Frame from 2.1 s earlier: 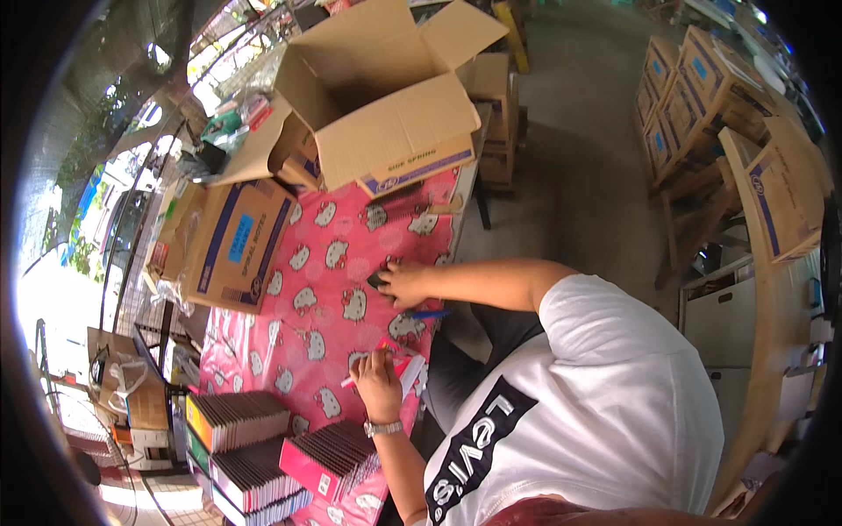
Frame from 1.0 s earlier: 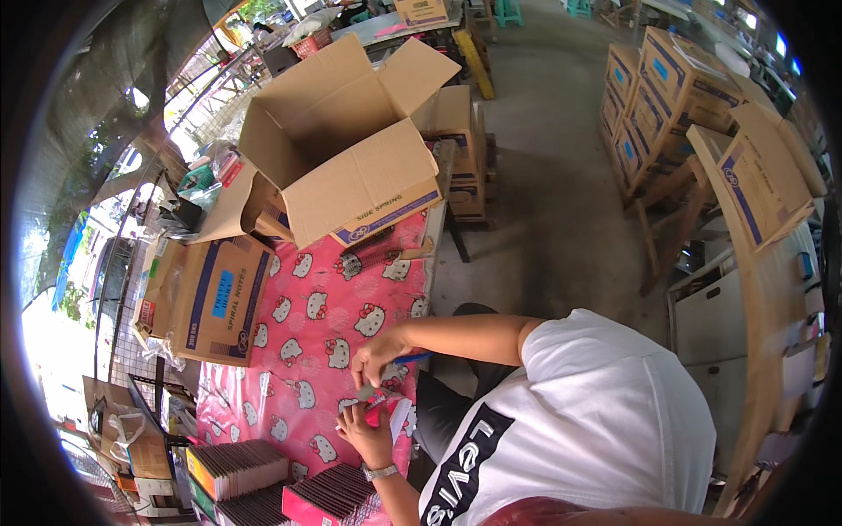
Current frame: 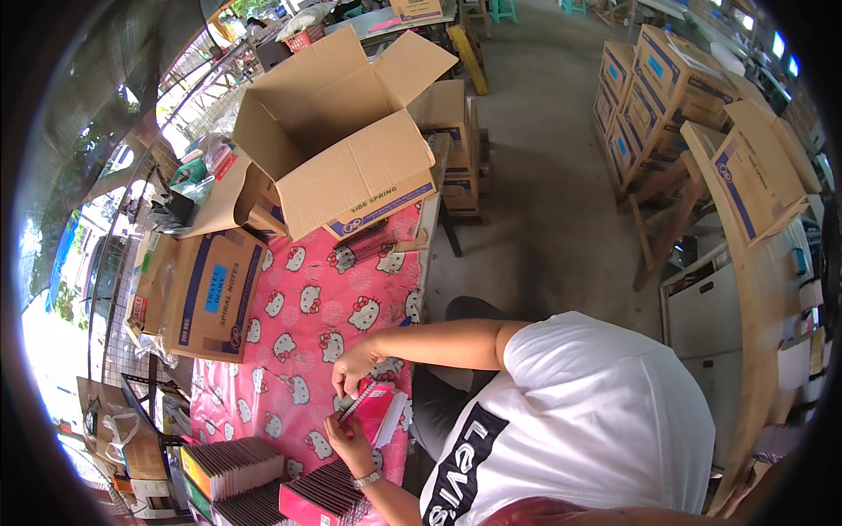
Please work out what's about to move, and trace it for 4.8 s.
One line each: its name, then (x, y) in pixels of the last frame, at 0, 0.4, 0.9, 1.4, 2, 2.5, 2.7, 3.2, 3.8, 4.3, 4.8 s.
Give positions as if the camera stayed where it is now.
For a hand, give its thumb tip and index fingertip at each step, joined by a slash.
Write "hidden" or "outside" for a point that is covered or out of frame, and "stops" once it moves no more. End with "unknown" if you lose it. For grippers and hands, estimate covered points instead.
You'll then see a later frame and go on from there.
dark green rubber pad: (345, 401) (355, 321) (362, 315) stops
blue-handled pliers: (405, 323) (405, 323) (361, 367) (347, 419) (359, 377) (385, 357) stops
pink pocket notebook: (368, 410) (362, 403) (345, 389) (337, 386) (267, 487) (304, 513) stops
spiral binding coil: hidden hidden hidden hidden hidden hidden hidden hidden (375, 367) (370, 388) (369, 390)
left hand: (354, 417)/(345, 416) (342, 420)/(337, 416) (344, 415)/(334, 409) (343, 422)/(327, 411) (282, 524)/(268, 523) outside (312, 525)/outside (390, 410)/(380, 402) (361, 407)/(356, 399) (375, 390)/(362, 404) (375, 397)/(361, 395)
right hand: (349, 399)/(340, 405) (366, 340)/(349, 316) (380, 373)/(359, 346) (385, 416)/(349, 403) (377, 380)/(354, 366) (364, 270)/(360, 260) (381, 248)/(378, 239) (390, 307)/(369, 299) (381, 365)/(368, 368) (378, 381)/(363, 384) (373, 389)/(359, 384)

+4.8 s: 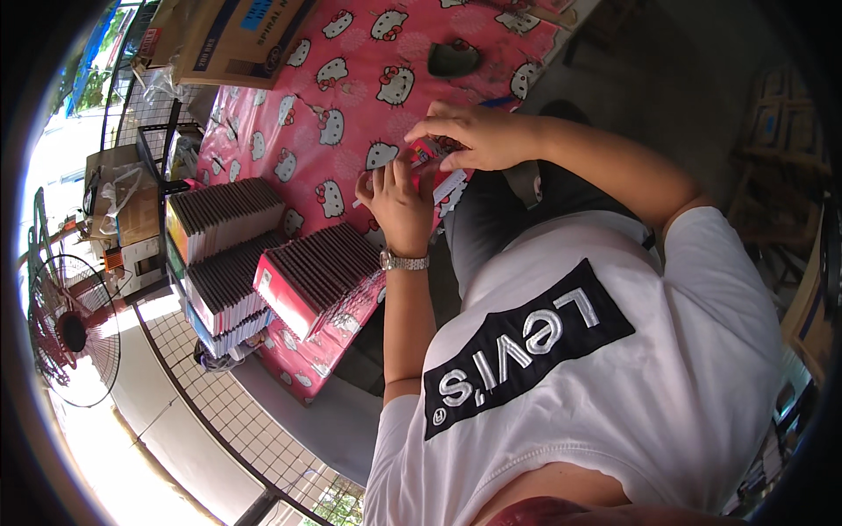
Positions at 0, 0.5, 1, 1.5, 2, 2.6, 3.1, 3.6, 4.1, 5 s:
dark green rubber pad: (453, 59) (439, 65) (424, 151) (406, 145) (389, 164) (453, 61) stops
blue-handled pliers: (497, 103) (497, 103) (497, 103) (497, 103) (497, 103) (471, 126) (410, 197) (473, 111) stops
pink pocket notebook: (421, 168) (424, 169) (424, 181) (419, 184) (414, 186) (400, 157) (399, 151) (268, 291) (281, 287) (279, 297)
spiral binding coil: (428, 154) (425, 158) (425, 169) (414, 172) (406, 170) (379, 149) (386, 145) (252, 284) hidden hidden
left hand: (426, 165)/(410, 156) (417, 175)/(408, 160) (431, 180)/(408, 166) (408, 185)/(388, 168) (391, 186)/(377, 173) (372, 188)/(368, 181) (384, 195)/(373, 181) (221, 294)/(214, 278) (278, 292)/(265, 281) (295, 314)/(280, 299)
right hand: (434, 155)/(417, 142) (439, 80)/(444, 58) (441, 156)/(432, 147) (420, 155)/(411, 158) (404, 162)/(392, 165) (485, 136)/(475, 100) (434, 209)/(404, 175) (492, 118)/(471, 86) (505, 5)/outside (484, 7)/outside

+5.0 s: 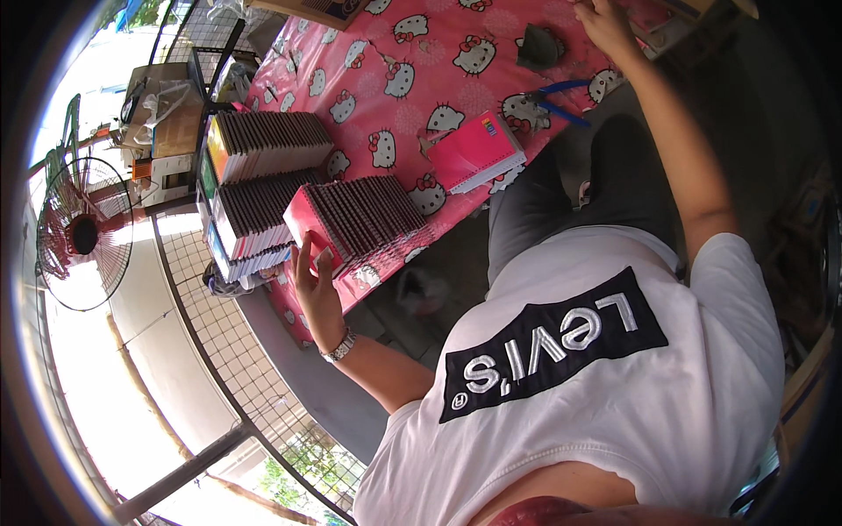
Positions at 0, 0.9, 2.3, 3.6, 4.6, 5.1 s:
dark green rubber pad: (539, 47) (539, 47) (539, 47) (490, 133) (467, 124) (530, 57)
spiral binding coil: hidden (522, 129) (492, 131) (487, 149) (470, 139) (467, 127)
left hand: (323, 252)/(311, 234) (493, 164)/(491, 154) (479, 141)/(475, 130) (484, 156)/(469, 138) (452, 152)/(438, 134) (451, 142)/(434, 133)
right hand: (582, 6)/outside (527, 137)/(518, 130) (510, 125)/(491, 119) (509, 138)/(484, 133) (477, 125)/(456, 129) (522, 68)/(518, 49)

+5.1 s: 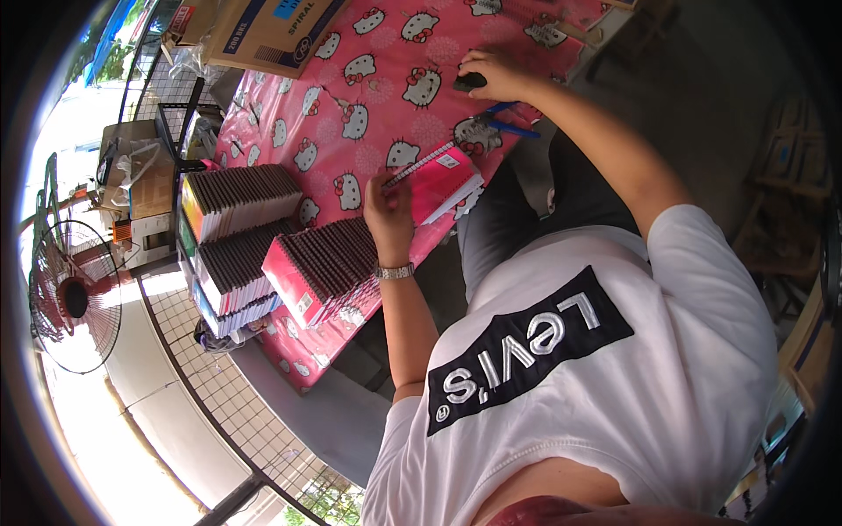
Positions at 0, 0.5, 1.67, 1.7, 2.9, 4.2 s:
blue-handled pliers: (500, 121) (500, 121) (424, 209) (425, 209) (495, 120) (495, 120)
pink pocket notebook: (432, 180) (435, 173) (425, 161) (425, 162) (290, 290) (290, 290)
left hand: (407, 181)/(391, 175) (406, 182)/(399, 174) (406, 197)/(397, 185) (407, 197)/(396, 185) (455, 205)/(441, 189) (442, 189)/(439, 176)
right hand: (465, 94)/(457, 76) (458, 97)/(443, 73) (453, 217)/(423, 182) (453, 217)/(423, 182) (513, 20)/(509, 11) (479, 181)/(463, 166)

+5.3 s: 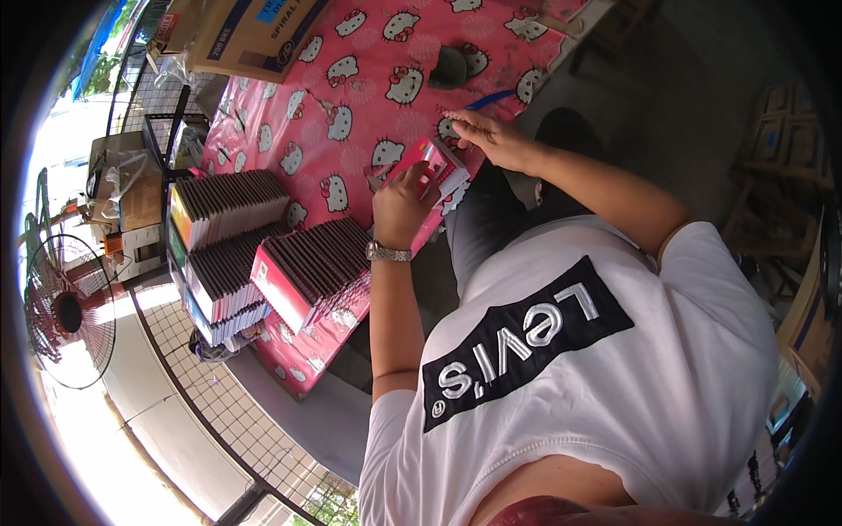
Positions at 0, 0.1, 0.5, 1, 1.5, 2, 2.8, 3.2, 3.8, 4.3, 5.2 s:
dark green rubber pad: (449, 68) (449, 68) (449, 68) (449, 68) (449, 68) (433, 83) (434, 151) (411, 150) (446, 74) stops
blue-handled pliers: (484, 103) (484, 103) (484, 103) (484, 103) (484, 103) (484, 103) (484, 103) (484, 103) (484, 103) (412, 196) (483, 104)
pink pocket notebook: (426, 168) (427, 165) (423, 169) (430, 171) (431, 172) (428, 173) (432, 179) (425, 183) (410, 168) (405, 155) (277, 289)
spiral binding coil: (450, 129) (451, 130) (434, 152) (426, 151) (429, 158) (429, 164) (439, 165) (421, 163) (394, 156) (391, 153) hidden
left hand: (431, 182)/(428, 170) (428, 180)/(428, 166) (416, 177)/(413, 164) (415, 174)/(413, 163) (429, 171)/(420, 156) (417, 174)/(408, 164) (429, 173)/(413, 157) (404, 179)/(394, 164) (383, 186)/(378, 178) (384, 193)/(375, 181) (259, 278)/(239, 256)
right hand: (454, 130)/(448, 114) (458, 136)/(438, 118) (450, 170)/(444, 159) (445, 145)/(429, 143) (445, 165)/(423, 145) (438, 102)/(428, 81) (450, 157)/(425, 156) (425, 155)/(403, 154) (458, 102)/(461, 55) (433, 213)/(403, 178) (477, 66)/(471, 48)

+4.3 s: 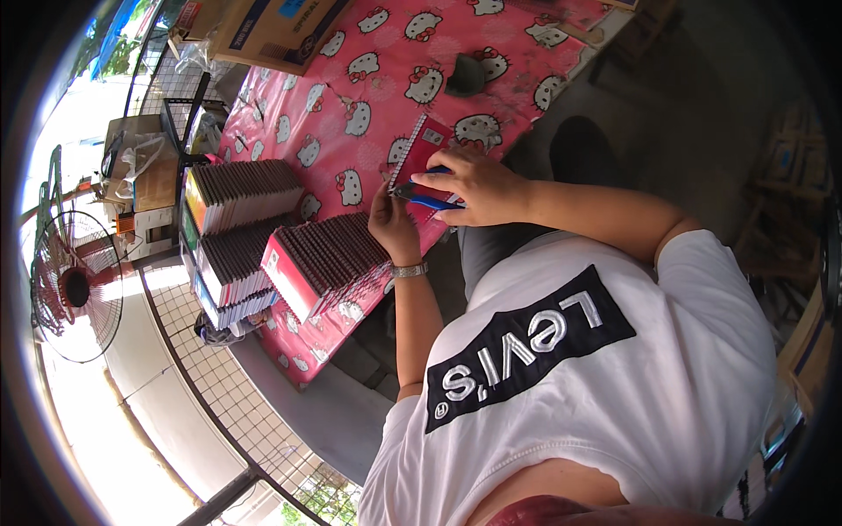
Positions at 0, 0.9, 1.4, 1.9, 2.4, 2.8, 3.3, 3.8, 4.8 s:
blue-handled pliers: (424, 197) (499, 110) stops
pink pocket notebook: (421, 155) (287, 279) stops
spiral binding coil: hidden hidden hidden (475, 134) (461, 180) (459, 140) (446, 156) (450, 160) hidden
left hand: (397, 192)/(390, 179) (270, 268)/(251, 245) (281, 254)/(262, 242) (451, 187)/(450, 179) (440, 180)/(438, 171) (428, 180)/(426, 167) (440, 174)/(439, 163) (440, 173)/(440, 163) (438, 176)/(429, 160)
right hand: (444, 214)/(417, 178) (496, 70)/(490, 53) (524, 10)/outside (498, 151)/(482, 136) (483, 186)/(468, 168) (484, 141)/(466, 129) (465, 152)/(448, 143) (471, 153)/(464, 157) (459, 103)/(449, 83)

